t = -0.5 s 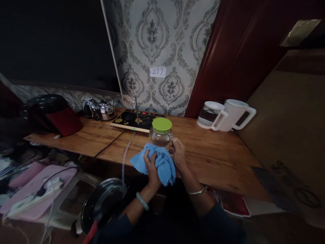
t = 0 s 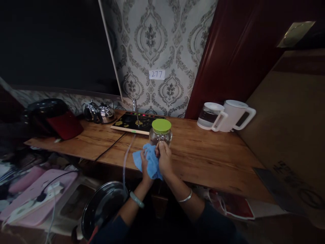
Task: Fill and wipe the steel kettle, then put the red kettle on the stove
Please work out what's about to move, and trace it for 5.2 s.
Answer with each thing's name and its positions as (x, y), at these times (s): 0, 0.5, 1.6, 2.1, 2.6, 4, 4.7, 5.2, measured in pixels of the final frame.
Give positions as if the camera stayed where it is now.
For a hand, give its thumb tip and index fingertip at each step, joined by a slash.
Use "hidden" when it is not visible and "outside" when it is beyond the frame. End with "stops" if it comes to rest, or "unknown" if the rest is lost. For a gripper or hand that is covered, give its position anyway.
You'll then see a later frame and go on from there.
blue cloth: (148, 161) (167, 184) (168, 158) (179, 150) (167, 140) (141, 165) (135, 178) (98, 155)
left hand: (153, 151)/(148, 149) (173, 172)/(171, 168) (162, 142)/(165, 149) (152, 138)/(153, 149) (144, 135)/(144, 147) (139, 148)/(142, 148) unknown
right hand: (161, 141)/(157, 150) (172, 180)/(174, 161) (169, 159)/(168, 151) (181, 149)/(183, 147) (167, 140)/(166, 135) (151, 169)/(140, 161) (142, 180)/(143, 152) (142, 155)/(142, 144)

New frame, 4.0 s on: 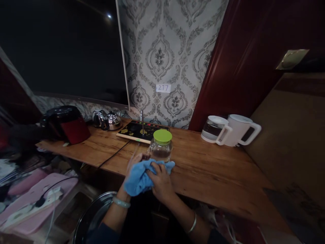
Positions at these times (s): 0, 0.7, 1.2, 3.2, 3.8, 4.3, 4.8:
blue cloth: (144, 176) (136, 189) (104, 162) (115, 146) stops
glass jug with green lid: (162, 147) (162, 150) (161, 149) (210, 152) (243, 149) (253, 147) (254, 145)
right hand: (154, 181)/(144, 171) (146, 191)/(149, 162) (147, 165)/(147, 154) (224, 147)/(230, 159) (261, 144)/(259, 155) (273, 140)/(267, 150) (274, 139)/(269, 149)

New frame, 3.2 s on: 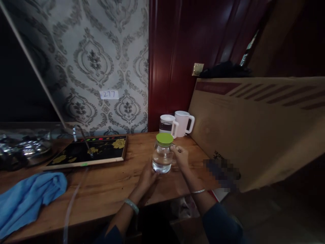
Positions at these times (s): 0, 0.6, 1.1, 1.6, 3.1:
glass jug with green lid: (163, 154) (188, 141) (194, 135) (196, 133) (192, 143)
left hand: (159, 172)/(155, 158) (143, 183)/(145, 175) stops
right hand: (171, 146)/(178, 154) (195, 134)/(197, 143) (201, 129)/(201, 137) (202, 128)/(201, 135) (159, 170)/(160, 169)

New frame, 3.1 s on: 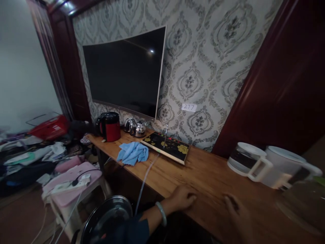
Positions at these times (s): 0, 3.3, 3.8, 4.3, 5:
steel kettle with hinged lid: (140, 129) (166, 165) stops
right hand: (226, 193)/(224, 193) (202, 195)/(199, 197) (202, 195)/(199, 197) (197, 191)/(194, 191) (179, 172)/(176, 164)

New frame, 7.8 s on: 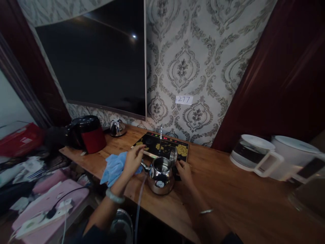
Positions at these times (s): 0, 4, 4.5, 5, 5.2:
left hand: (143, 149)/(146, 146) (155, 137)/(160, 136) (156, 138)/(159, 138) stops
right hand: (174, 160)/(174, 166) (182, 169)/(175, 169) (181, 168)/(175, 172) stops

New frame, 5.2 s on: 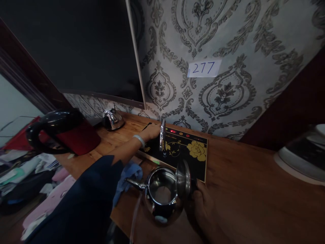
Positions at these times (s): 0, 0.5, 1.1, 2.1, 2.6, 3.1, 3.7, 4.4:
steel kettle with hinged lid: (163, 194) (163, 193) (163, 194) (164, 193) (164, 194) (163, 194) (165, 202) (165, 208)
left hand: (161, 131)/(164, 129) (159, 130)/(164, 129) (161, 131)/(163, 132) (161, 131)/(165, 130) (158, 133)/(164, 131) (145, 135)/(154, 128) (127, 162)/(135, 150) (128, 170)/(137, 160)
right hand: (195, 189)/(187, 191) (195, 188)/(188, 193) (195, 189)/(186, 191) (196, 188)/(187, 192) (195, 188)/(186, 189) (196, 185)/(187, 186) (202, 185)/(195, 195) (203, 189)/(194, 196)

